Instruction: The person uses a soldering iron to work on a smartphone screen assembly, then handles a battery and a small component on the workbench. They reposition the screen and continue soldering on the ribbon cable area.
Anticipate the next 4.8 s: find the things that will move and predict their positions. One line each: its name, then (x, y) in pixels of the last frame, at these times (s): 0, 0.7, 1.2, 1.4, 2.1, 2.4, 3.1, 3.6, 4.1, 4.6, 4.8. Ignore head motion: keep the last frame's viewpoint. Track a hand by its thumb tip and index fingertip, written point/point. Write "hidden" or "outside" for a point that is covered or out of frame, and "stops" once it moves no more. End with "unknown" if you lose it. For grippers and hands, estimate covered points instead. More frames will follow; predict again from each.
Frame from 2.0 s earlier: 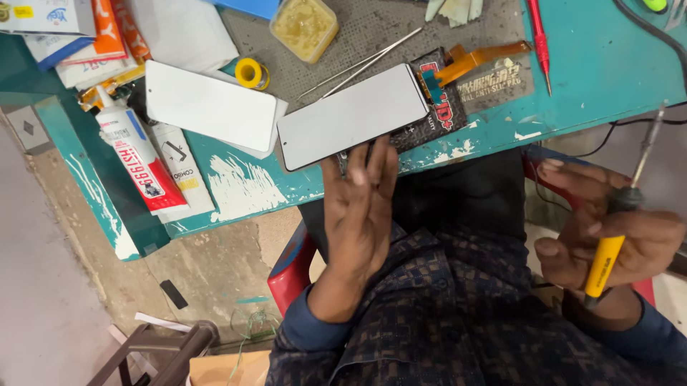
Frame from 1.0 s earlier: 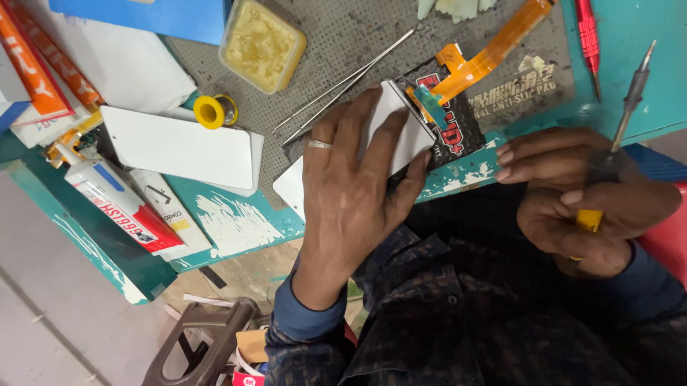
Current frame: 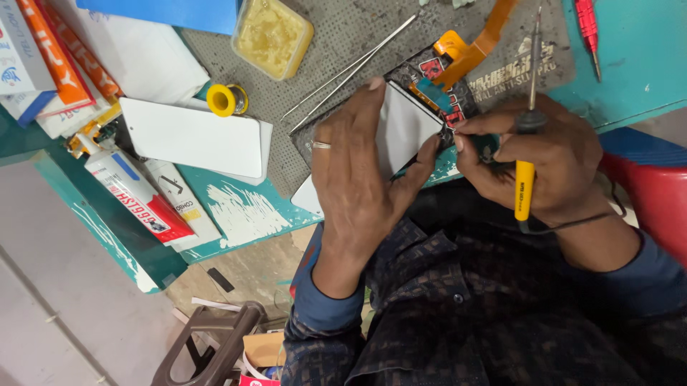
yellow-handled soldering iron: (529, 123) (526, 102) (505, 92) (499, 93) (482, 146) (528, 141) (543, 160) (544, 163) (560, 174) (564, 201) (561, 205)
phone screen assembly with orange ribbon cable: (381, 145) (383, 141) (382, 137) (383, 137) (367, 138) (410, 159) (428, 208) (427, 209) (420, 208) (431, 207) (436, 207)
left hand: (430, 133)/(376, 87) (428, 125)/(363, 114) (426, 118)/(369, 132) (424, 120)/(369, 132) (428, 137)/(289, 79) (364, 145)/(336, 110) (362, 196)/(362, 181) (357, 196)/(355, 186) (401, 175)/(343, 166) (423, 192)/(422, 184) (414, 190)/(412, 179)
right hand: (455, 141)/(508, 162) (441, 130)/(499, 126) (438, 116)/(483, 115) (436, 115)/(478, 116) (416, 192)/(474, 166) (450, 183)/(487, 155) (479, 215)/(476, 178) (479, 213)/(489, 179) (483, 221)/(541, 201) (474, 236)/(547, 224) (472, 227)/(549, 224)

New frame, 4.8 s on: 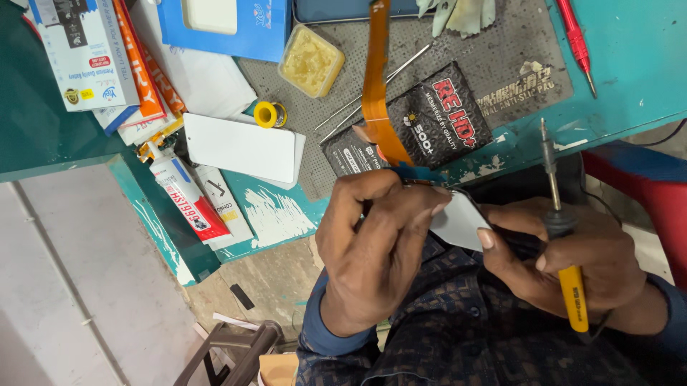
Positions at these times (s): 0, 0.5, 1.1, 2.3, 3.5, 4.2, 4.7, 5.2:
yellow-handled soldering iron: (559, 223) (554, 231) (554, 229) (567, 244) (556, 254) (552, 253) (552, 254) (559, 244)
phone screen assembly with orange ribbon cable: (451, 217) (451, 213) (451, 216) (463, 224) (458, 221) (458, 226) (456, 229) (455, 232)
left hand: (433, 201)/(431, 190) (430, 198)/(423, 187) (430, 205)/(428, 188) (444, 224)/(436, 207) (434, 225)/(427, 200) (430, 222)/(431, 202) stops
right hand: (483, 241)/(548, 238) (479, 233)/(529, 259) (483, 239)/(540, 243) (498, 244)/(571, 282) (500, 250)/(539, 264) (497, 260)/(532, 272) (499, 263)/(544, 280) (500, 255)/(549, 262)

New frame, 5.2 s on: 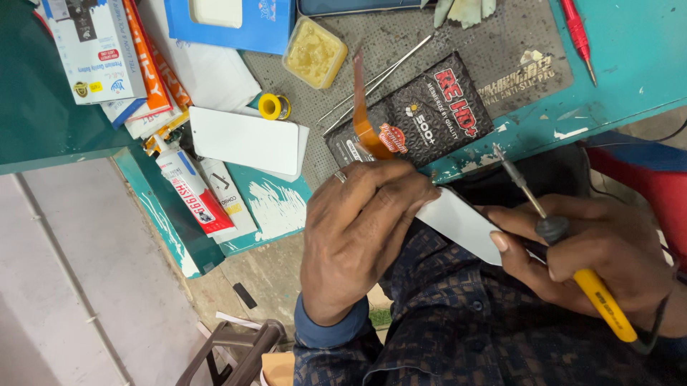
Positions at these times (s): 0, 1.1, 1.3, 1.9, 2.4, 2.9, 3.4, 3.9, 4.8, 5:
yellow-handled soldering iron: (553, 229) (618, 153) (644, 151) (650, 123) outside outside (565, 145) (543, 115) (537, 160) (540, 170)
phone screen assembly with orange ribbon cable: (451, 218) (438, 212) (441, 223) (447, 235) (446, 224) (437, 230) (426, 159) (404, 105) (373, 103) (371, 99)
left hand: (427, 204)/(424, 186) (404, 201)/(376, 153) (415, 212)/(386, 164) (431, 228)/(401, 194) (425, 233)/(406, 215) (419, 221)/(389, 187) (402, 159)/(338, 103) (472, 193)/(370, 80) (448, 162)/(350, 77) (457, 171)/(349, 77)
right hand: (496, 242)/(543, 248) (514, 201)/(603, 186) (526, 206)/(626, 191) (528, 202)/(650, 169) (523, 223)/(606, 214) (562, 186)/(670, 167) (487, 189)/(555, 170) (489, 150)/(535, 134) (471, 190)/(531, 183) (468, 193)/(531, 189)

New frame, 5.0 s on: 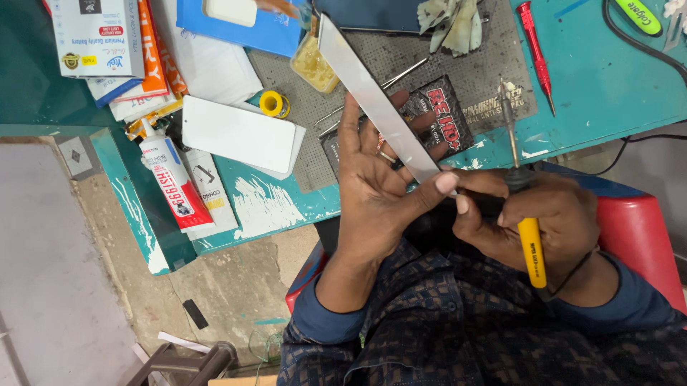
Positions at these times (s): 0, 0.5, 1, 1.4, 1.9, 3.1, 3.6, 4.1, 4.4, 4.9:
yellow-handled soldering iron: (520, 180) (516, 196) (517, 192) (529, 177) (534, 159) (531, 166) (579, 127) (591, 120) (586, 125) (580, 119)
phone screen assembly with orange ribbon cable: (378, 107) (379, 117) (376, 115) (388, 109) (398, 118) (408, 164) (430, 188) (443, 200) (448, 199) (456, 201)
dark translucent screen film: hidden hidden (417, 183) (412, 159) (432, 143) (449, 180) (465, 205) (482, 216) hidden hidden
left hand: (449, 178)/(357, 87) (436, 198)/(355, 88) (427, 203)/(348, 91) (432, 203)/(353, 89) (455, 203)/(354, 105) (436, 196)/(354, 98) (469, 204)/(382, 110) (478, 228)/(397, 115) (484, 224)/(394, 115) (490, 236)/(410, 116)
right hand: (456, 199)/(513, 195) (448, 213)/(519, 246) (449, 209)/(508, 240) (460, 197)/(514, 188) (464, 181)/(516, 178) (464, 193)/(520, 184) (484, 186)/(562, 152) (498, 180)/(574, 147) (503, 186)/(573, 152) (510, 180)/(573, 150)

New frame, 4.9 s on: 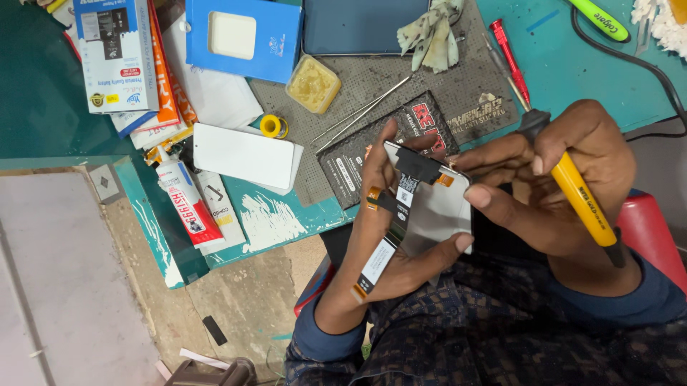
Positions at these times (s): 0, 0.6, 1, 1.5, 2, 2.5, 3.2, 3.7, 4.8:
yellow-handled soldering iron: (536, 125) (565, 147) (581, 125) (561, 92) (561, 93) (561, 95) (539, 147) (559, 159) (575, 156)
phone screen assembly with orange ribbon cable: (433, 206) (434, 198) (444, 192) (465, 193) (478, 166) (460, 181) (454, 232) (453, 237) (461, 235)
dark translucent screen film: hidden hidden hidden (392, 218) (380, 186) hidden hidden hidden hidden
left hand: (469, 238)/(385, 131) (456, 244)/(387, 138) (460, 246)/(396, 130) (385, 238)/(414, 134) (358, 182)/(362, 163) (242, 179)/(176, 188) (424, 196)/(417, 184) (413, 205)/(410, 193) (418, 213)/(410, 187)
right hand: (480, 184)/(532, 153) (484, 177)/(545, 169) (492, 155)/(561, 141) (491, 132)/(546, 116) (513, 114)/(516, 98) (496, 126)/(538, 110) (484, 187)/(539, 170) (501, 193)/(553, 185) (510, 188)/(511, 180)

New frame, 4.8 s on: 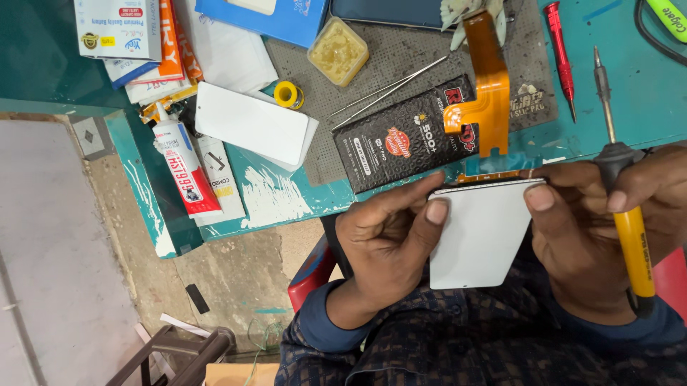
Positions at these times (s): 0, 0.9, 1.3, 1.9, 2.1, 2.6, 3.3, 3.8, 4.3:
yellow-handled soldering iron: (616, 161) (604, 218) (603, 223) (618, 193) (648, 186) outside outside outside outside
phone screen assembly with orange ribbon cable: (480, 234) (466, 211) (471, 210) (463, 209) (451, 210) (442, 210) (437, 206) (400, 170) (423, 149)
thin orange tape strip: hidden hidden hidden (487, 168) (502, 159) (523, 153) (530, 150) (635, 108) (616, 98)
left hand: (439, 206)/(433, 177) (458, 211)/(455, 192) (462, 207)/(455, 187) (436, 182)/(424, 166) (416, 180)/(403, 159) (403, 178)/(393, 158) (403, 172)/(390, 150) (364, 134)/(355, 119) (436, 97)/(427, 77)
right hand: (538, 188)/(539, 180) (472, 236)/(554, 232) (478, 222)/(550, 240) (507, 180)/(591, 206) (535, 169)/(613, 190) (568, 163)/(598, 156) (580, 162)/(603, 158) (673, 133)/(686, 138) (657, 124)/outside

